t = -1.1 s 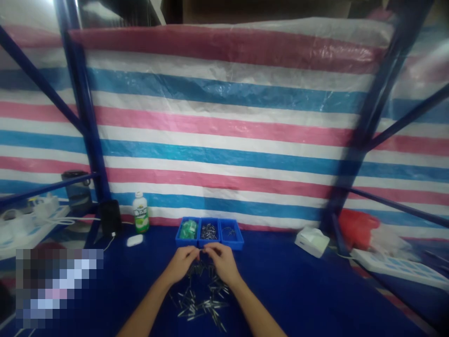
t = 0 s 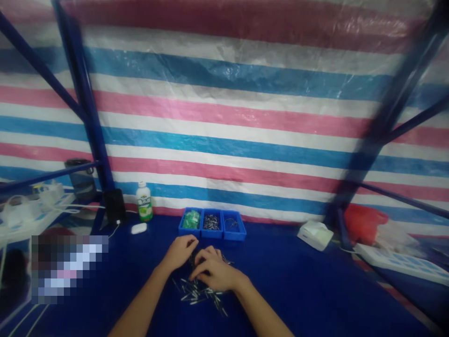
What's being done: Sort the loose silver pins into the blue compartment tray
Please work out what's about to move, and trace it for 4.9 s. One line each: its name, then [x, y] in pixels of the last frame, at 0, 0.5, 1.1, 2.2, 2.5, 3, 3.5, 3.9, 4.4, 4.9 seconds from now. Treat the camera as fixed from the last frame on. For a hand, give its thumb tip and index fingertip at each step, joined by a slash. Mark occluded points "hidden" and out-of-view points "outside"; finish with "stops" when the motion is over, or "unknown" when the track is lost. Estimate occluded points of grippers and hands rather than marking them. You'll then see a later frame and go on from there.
silver pin: hidden hidden [201, 243] [227, 238] [220, 241] hidden hidden hidden hidden hidden
silver pin: hidden hidden hidden hidden hidden hidden hidden [194, 258] [204, 247] [221, 236]
right hand: [199, 277]/[190, 283] [198, 279]/[196, 281] [208, 246]/[205, 245] [228, 228]/[226, 235] [224, 229]/[225, 239] [196, 270]/[191, 270] [191, 281]/[191, 280] [199, 258]/[193, 257] [210, 247]/[204, 247] [226, 230]/[224, 235]

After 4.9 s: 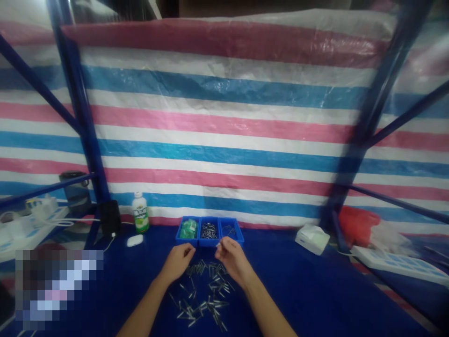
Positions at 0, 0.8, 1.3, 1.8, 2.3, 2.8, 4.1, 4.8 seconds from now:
silver pin: hidden hidden hidden [210, 253] [229, 237] hidden hidden hidden
silver pin: hidden hidden hidden hidden hidden hidden [187, 274] [199, 251]
left hand: [194, 248]/[194, 256] [194, 251]/[194, 257] [198, 262]/[202, 263] [197, 258]/[199, 260] [197, 256]/[198, 259] [196, 256]/[200, 259] [192, 244]/[195, 253] [192, 241]/[192, 262]
right hand: [223, 239]/[222, 245] [214, 252]/[212, 255] [215, 266]/[209, 264] [211, 249]/[208, 250] [230, 232]/[228, 239] [207, 260]/[205, 260] [194, 273]/[192, 276] [207, 245]/[205, 251]

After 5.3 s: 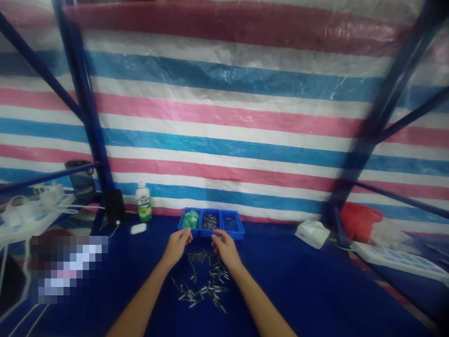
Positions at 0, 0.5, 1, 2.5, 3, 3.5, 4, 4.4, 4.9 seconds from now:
silver pin: hidden hidden [190, 275] [225, 230] hidden hidden hidden hidden hidden
silver pin: hidden hidden hidden hidden hidden hidden hidden [207, 241] [226, 240]
left hand: [190, 227]/[192, 240] [193, 231]/[193, 241] [195, 232]/[195, 242] [187, 225]/[194, 234] [188, 226]/[193, 233] [189, 228]/[194, 235] [189, 228]/[194, 236] [169, 223]/[172, 230] [173, 224]/[175, 230]
right hand: [212, 234]/[211, 232] [197, 272]/[196, 273] [194, 275]/[193, 272] [227, 224]/[226, 233] [221, 228]/[218, 228] [196, 280]/[191, 286] [196, 276]/[196, 276] [208, 243]/[204, 237] [226, 230]/[230, 242]

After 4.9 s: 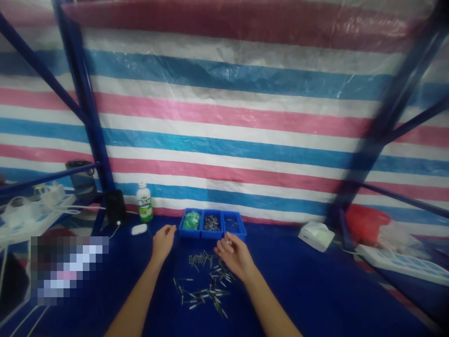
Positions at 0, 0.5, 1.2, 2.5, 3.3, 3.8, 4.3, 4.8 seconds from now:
left hand: [175, 225]/[177, 231] [177, 226]/[179, 231] [163, 265]/[168, 266] [191, 237]/[192, 239] [194, 241]/[197, 243] stops
right hand: [228, 232]/[232, 244] [224, 227]/[220, 229] [211, 239]/[210, 241] [214, 241]/[213, 242] [187, 277]/[188, 278] [211, 240]/[208, 236] [221, 230]/[218, 234] [216, 252]/[212, 252]

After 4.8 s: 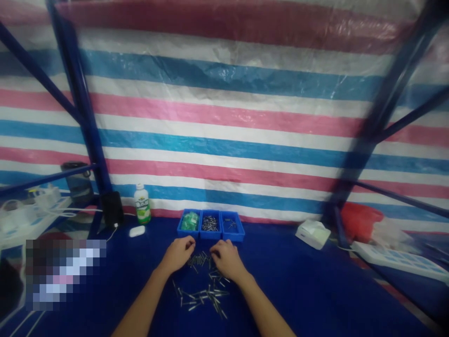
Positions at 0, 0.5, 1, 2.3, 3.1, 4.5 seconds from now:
left hand: [194, 244]/[196, 246] [200, 255]/[204, 256] [198, 249]/[202, 251] [199, 251]/[204, 254] [188, 234]/[192, 234] [191, 238]/[195, 240]
right hand: [214, 253]/[210, 253] [214, 257]/[206, 257] [211, 248]/[207, 246] [210, 269]/[210, 267] [176, 292]/[178, 290] [223, 225]/[220, 234]

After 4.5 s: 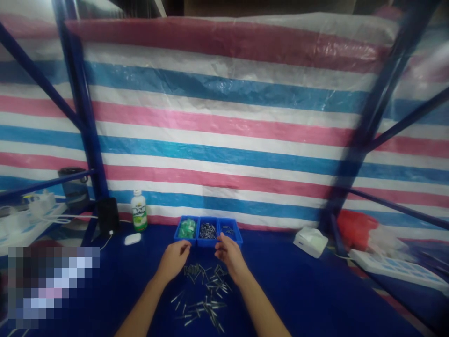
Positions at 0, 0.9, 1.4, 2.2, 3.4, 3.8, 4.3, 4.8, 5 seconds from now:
silver pin: hidden [182, 294] [199, 254] [210, 253] hidden hidden hidden hidden hidden
silver pin: hidden hidden hidden [185, 295] [181, 296] [199, 254] [202, 248] [203, 247] [225, 247]
left hand: [189, 246]/[193, 248] [189, 245]/[192, 247] [200, 252]/[198, 263] [189, 237]/[187, 250] [190, 239]/[188, 249] [197, 246]/[199, 252] [198, 248]/[199, 256] [195, 243]/[197, 259] [184, 233]/[192, 246]
right hand: [221, 232]/[218, 241] [183, 285]/[181, 287] [201, 258]/[198, 255] [214, 241]/[219, 252] [186, 296]/[186, 296] [204, 254]/[201, 255] [208, 247]/[205, 244] [209, 247]/[208, 246] [222, 242]/[221, 245]

